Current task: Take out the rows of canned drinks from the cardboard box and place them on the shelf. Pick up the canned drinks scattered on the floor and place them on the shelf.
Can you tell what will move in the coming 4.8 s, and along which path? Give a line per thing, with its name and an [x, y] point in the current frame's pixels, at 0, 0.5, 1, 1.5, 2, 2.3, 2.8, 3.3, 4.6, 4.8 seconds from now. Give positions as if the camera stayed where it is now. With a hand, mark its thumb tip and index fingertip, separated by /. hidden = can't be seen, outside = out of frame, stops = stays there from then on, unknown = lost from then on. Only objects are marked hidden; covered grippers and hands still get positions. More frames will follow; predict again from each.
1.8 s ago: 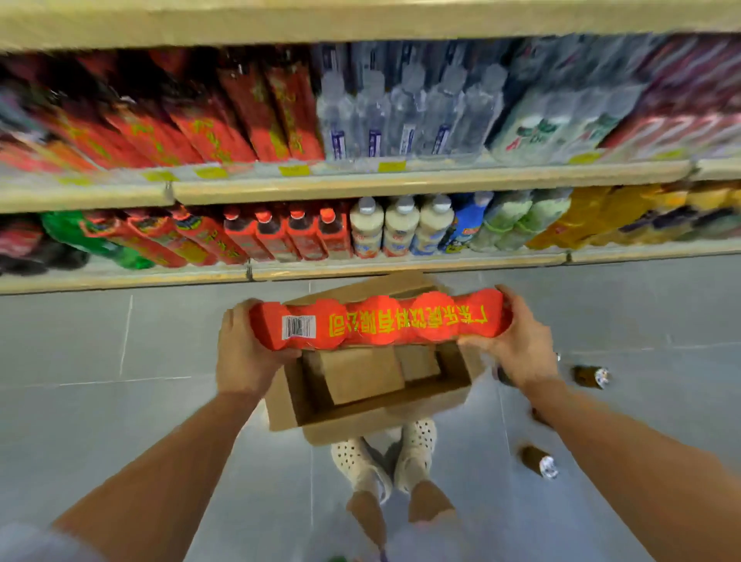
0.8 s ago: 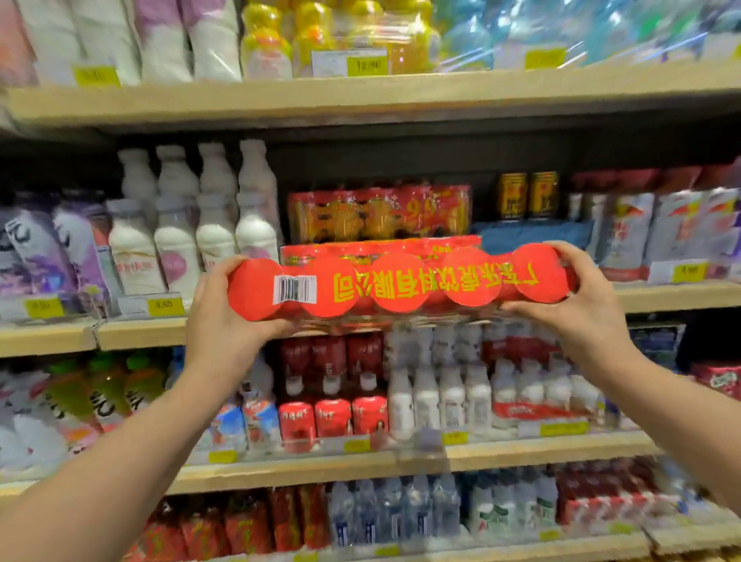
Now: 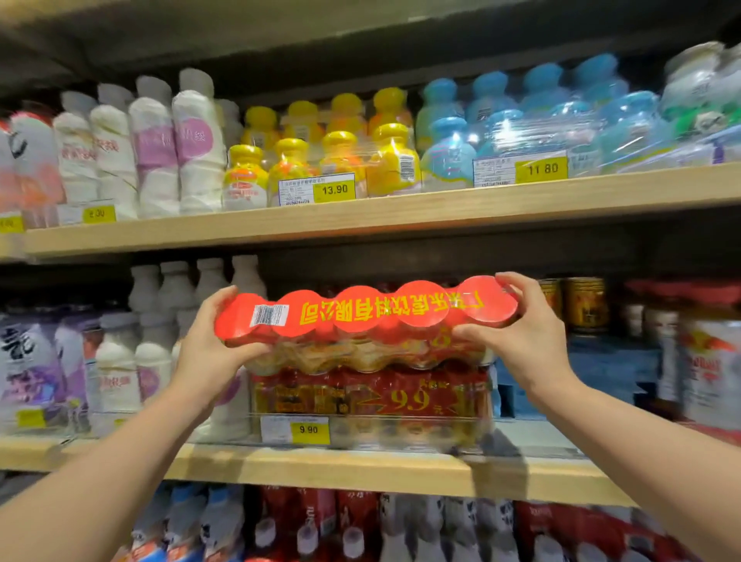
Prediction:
red shrink-wrapped row of cans: [366, 322] [365, 331] stops
left hand: [272, 352]/[239, 286] [284, 327]/[244, 275] [274, 355]/[243, 304] [282, 369]/[241, 320] [290, 391]/[249, 344] [312, 446]/[288, 374] outside unknown
right hand: [451, 327]/[490, 268] [438, 302]/[479, 275] [451, 353]/[480, 315] [454, 356]/[482, 333] [465, 374]/[488, 343] [505, 449]/[518, 410] outside unknown

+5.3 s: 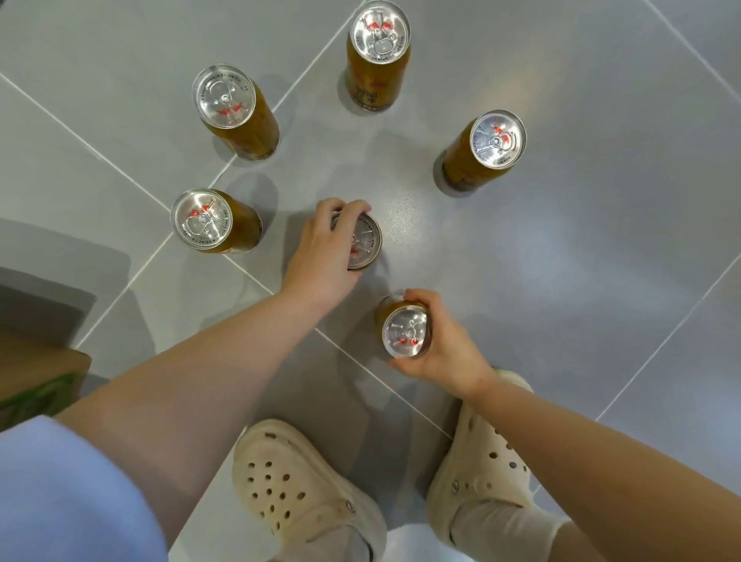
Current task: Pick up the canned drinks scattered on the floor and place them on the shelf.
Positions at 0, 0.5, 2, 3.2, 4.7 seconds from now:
gold Red Bull can: [357, 240] [335, 253] hidden hidden hidden
gold Red Bull can: [403, 328] [421, 272] hidden hidden hidden
left hand: [359, 268]/[365, 203] [357, 292]/[314, 219] unknown
right hand: [381, 363]/[398, 296] [399, 316]/[428, 241] unknown

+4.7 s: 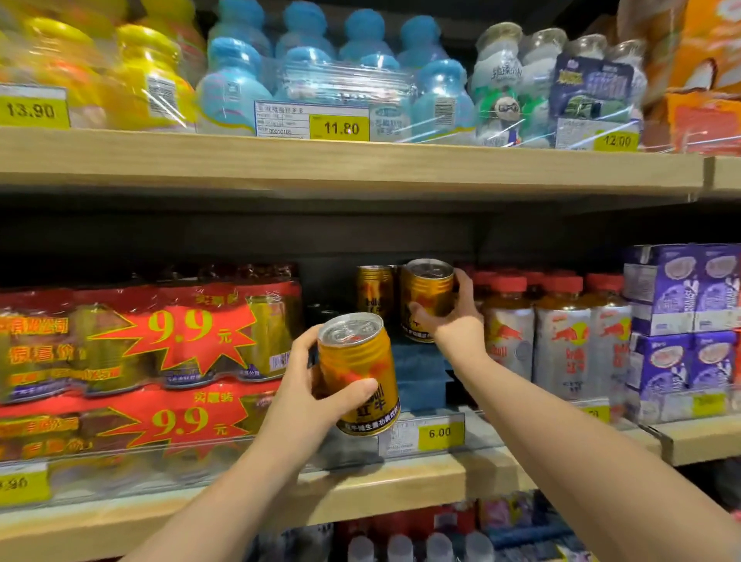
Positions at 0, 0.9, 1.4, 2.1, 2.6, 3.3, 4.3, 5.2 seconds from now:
gold Red Bull can: [359, 373] [360, 362] [373, 294] [378, 304] [380, 303] [425, 331] stops
gold Red Bull can: [427, 300] [421, 302] [426, 301] [426, 302] [426, 302] [463, 321] stops
left hand: [375, 378]/[340, 323] [378, 373]/[345, 311] [386, 283]/[343, 258] [389, 297]/[361, 268] [392, 316]/[355, 279] [549, 488]/[525, 416] unknown
right hand: [410, 305]/[446, 268] [401, 312]/[443, 258] [410, 316]/[448, 264] [410, 316]/[448, 264] [415, 324]/[448, 271] [606, 499]/[588, 421] unknown

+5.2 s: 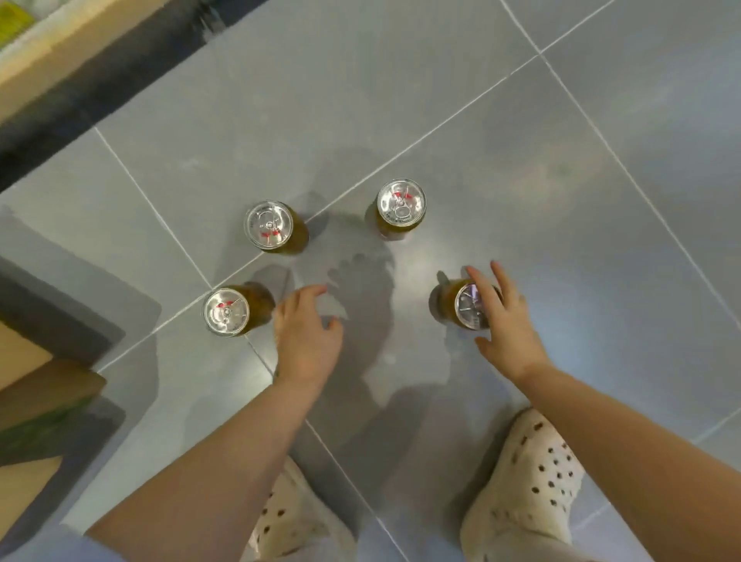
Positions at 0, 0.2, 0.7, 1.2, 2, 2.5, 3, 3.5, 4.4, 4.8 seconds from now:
gold Red Bull can: [237, 309] [237, 309] [232, 311] [253, 301] [248, 306] hidden hidden hidden hidden hidden
gold Red Bull can: [465, 304] [457, 305] [347, 290] [348, 287] [351, 283] hidden hidden hidden hidden hidden
left hand: [333, 314]/[324, 282] [325, 315]/[314, 283] [260, 322]/[191, 286] [271, 320]/[253, 271] [291, 325]/[235, 278] unknown
right hand: [480, 335]/[467, 268] [451, 329]/[462, 276] [342, 314]/[370, 256] [343, 310]/[367, 254] [345, 315]/[370, 250] unknown

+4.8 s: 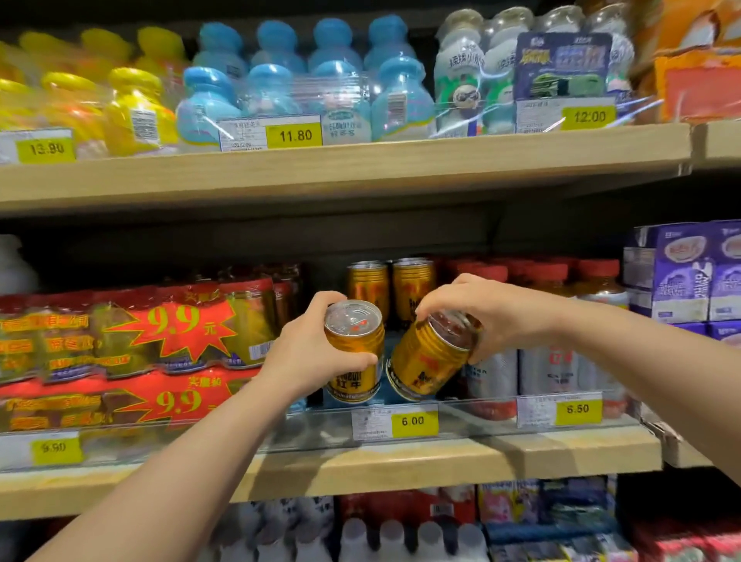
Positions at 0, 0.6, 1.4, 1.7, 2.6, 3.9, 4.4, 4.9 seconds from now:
gold Red Bull can: [353, 351] [358, 355] [372, 362] [377, 382] [373, 382] hidden hidden hidden
gold Red Bull can: [431, 353] [440, 363] [442, 387] [441, 384] [427, 383] hidden hidden hidden
left hand: [378, 351]/[352, 294] [382, 347]/[353, 300] [398, 355]/[360, 311] [401, 372]/[364, 330] [403, 379]/[343, 347] unknown
right hand: [458, 359]/[408, 312] [466, 350]/[403, 328] [435, 358]/[420, 308] [432, 357]/[424, 307] [418, 359]/[407, 316] unknown

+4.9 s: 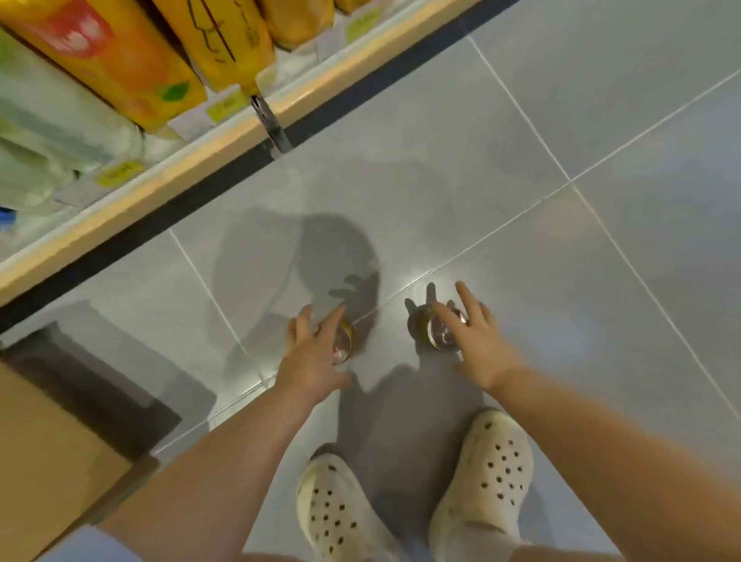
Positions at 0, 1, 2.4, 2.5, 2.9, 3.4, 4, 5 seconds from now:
gold Red Bull can: [339, 341] [419, 355] hidden hidden hidden hidden hidden hidden
gold Red Bull can: [441, 327] outside hidden hidden hidden hidden hidden hidden
left hand: [351, 377]/[341, 303] [480, 396]/[349, 208] unknown
right hand: [464, 356]/[430, 296] outside unknown

